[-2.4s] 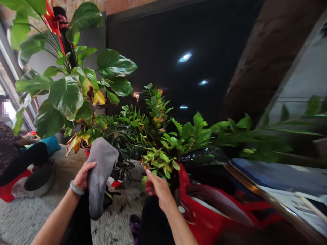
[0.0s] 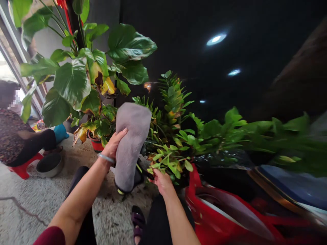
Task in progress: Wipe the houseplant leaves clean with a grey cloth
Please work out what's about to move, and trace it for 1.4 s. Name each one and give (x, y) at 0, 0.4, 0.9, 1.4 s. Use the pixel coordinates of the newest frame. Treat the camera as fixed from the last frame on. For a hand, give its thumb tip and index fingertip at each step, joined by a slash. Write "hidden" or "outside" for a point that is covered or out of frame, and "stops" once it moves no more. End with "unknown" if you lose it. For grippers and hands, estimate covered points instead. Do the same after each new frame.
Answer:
grey cloth with yellow trim: (130, 143) (130, 186) (128, 181) (133, 161)
left hand: (128, 130)/(129, 131) (137, 173)/(137, 170) (139, 171)/(136, 167) (140, 155)/(137, 151)

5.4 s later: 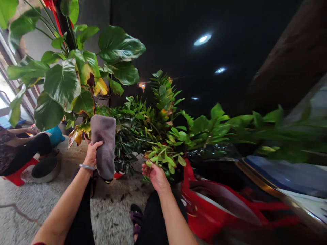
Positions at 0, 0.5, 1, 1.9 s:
grey cloth with yellow trim: (104, 146) (108, 143) (116, 151) (129, 166)

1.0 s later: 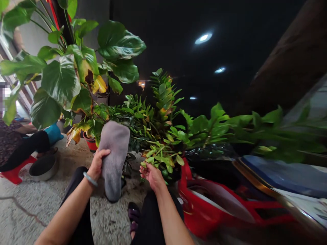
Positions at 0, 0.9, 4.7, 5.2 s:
grey cloth with yellow trim: (114, 150) (127, 166) (98, 169) (106, 181)
right hand: (144, 163)/(143, 164) (143, 164)/(142, 166) (95, 157)/(98, 154) (103, 166)/(106, 163)

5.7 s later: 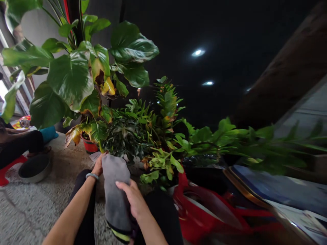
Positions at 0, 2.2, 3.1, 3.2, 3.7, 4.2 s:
grey cloth with yellow trim: (117, 195) (112, 187) (153, 141) (153, 135) (139, 157) (123, 185)
left hand: (110, 160)/(109, 156) (105, 159)/(105, 151) stops
right hand: (118, 180)/(120, 178) (115, 175)/(116, 176) (154, 145)/(156, 143) (148, 141)/(149, 141) (143, 154)/(145, 153) (125, 175)/(126, 173)

